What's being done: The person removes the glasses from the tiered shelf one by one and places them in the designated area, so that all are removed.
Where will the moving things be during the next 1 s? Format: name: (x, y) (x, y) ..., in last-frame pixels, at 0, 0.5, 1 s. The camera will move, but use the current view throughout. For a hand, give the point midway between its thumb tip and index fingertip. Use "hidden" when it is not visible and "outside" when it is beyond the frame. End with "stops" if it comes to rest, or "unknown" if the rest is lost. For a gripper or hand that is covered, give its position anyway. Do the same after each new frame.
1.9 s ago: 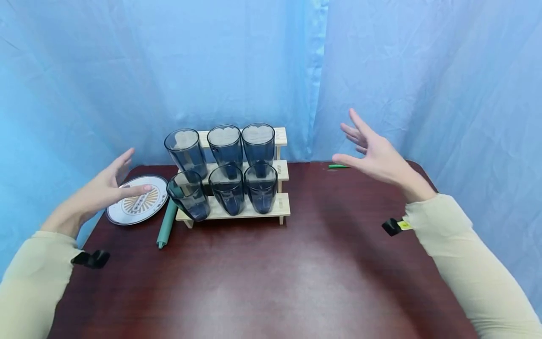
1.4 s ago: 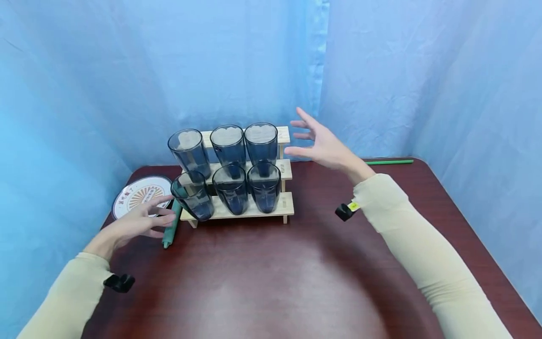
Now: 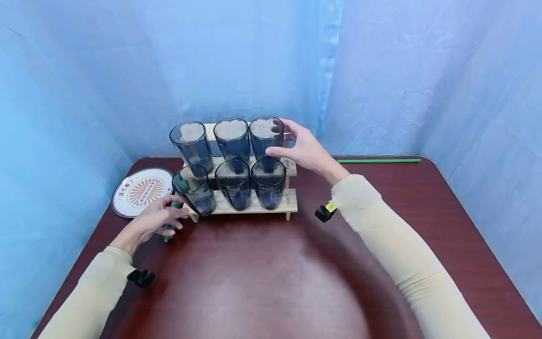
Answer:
smoky blue drinking glass: (267, 140) (267, 140) (279, 132)
right hand: (275, 135) (275, 134) (287, 125)

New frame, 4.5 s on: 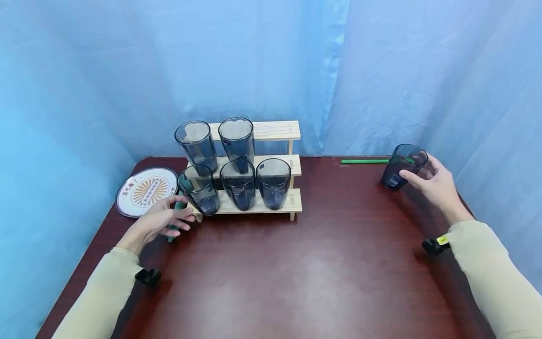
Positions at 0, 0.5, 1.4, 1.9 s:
right hand: (415, 163) (428, 143) (323, 114) (262, 115)

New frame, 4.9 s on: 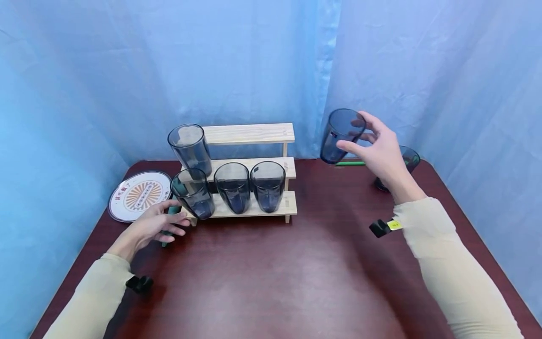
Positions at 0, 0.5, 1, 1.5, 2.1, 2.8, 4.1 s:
smoky blue drinking glass: (341, 136) (356, 160) (354, 168) (350, 167) stops
right hand: (352, 127) (366, 153) (364, 161) (360, 159) (359, 159) (357, 139) (202, 125)

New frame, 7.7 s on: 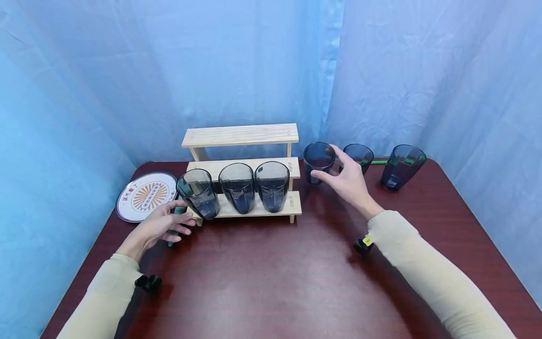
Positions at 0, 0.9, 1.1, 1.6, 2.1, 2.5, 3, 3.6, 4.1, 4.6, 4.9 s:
smoky blue drinking glass: (272, 186) (272, 186) (272, 186) (272, 186) (272, 186) (272, 186) (272, 186) (272, 187) (272, 187) (296, 183) (330, 175)
right hand: (323, 159) (324, 161) (324, 161) (325, 160) (330, 153) (308, 163) (289, 177) (280, 179) (278, 179) (301, 175) (336, 169)

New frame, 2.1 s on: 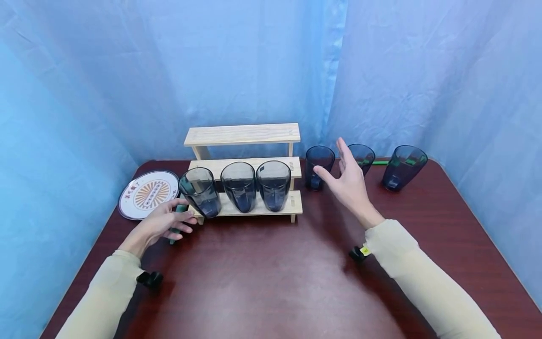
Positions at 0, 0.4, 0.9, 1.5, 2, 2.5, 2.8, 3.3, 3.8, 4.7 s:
smoky blue drinking glass: (273, 186) (273, 186) (273, 186) (273, 186) (274, 186) (298, 182) (332, 175) (396, 172) (411, 189) (413, 192)
right hand: (331, 153) (309, 163) (290, 176) (281, 179) (279, 179) (303, 174) (338, 169) (406, 167) (422, 183) (421, 187)

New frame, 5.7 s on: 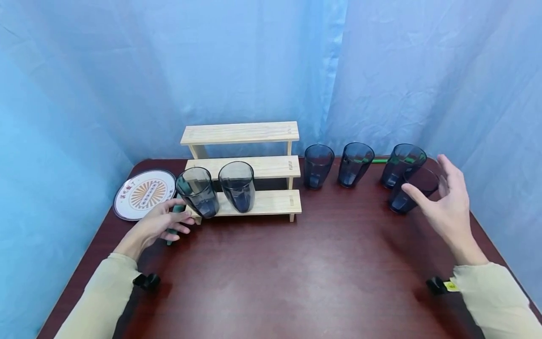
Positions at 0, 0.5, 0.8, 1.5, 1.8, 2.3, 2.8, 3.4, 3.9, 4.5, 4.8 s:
smoky blue drinking glass: (237, 186) (237, 186) (237, 186) (237, 186) (238, 186) (237, 186) (239, 185) (294, 174) (351, 182) (365, 190) (366, 191)
right hand: (425, 171) (369, 161) (317, 161) (251, 175) (242, 177) (238, 177) (240, 176) (297, 165) (354, 170) (369, 179) (371, 179)

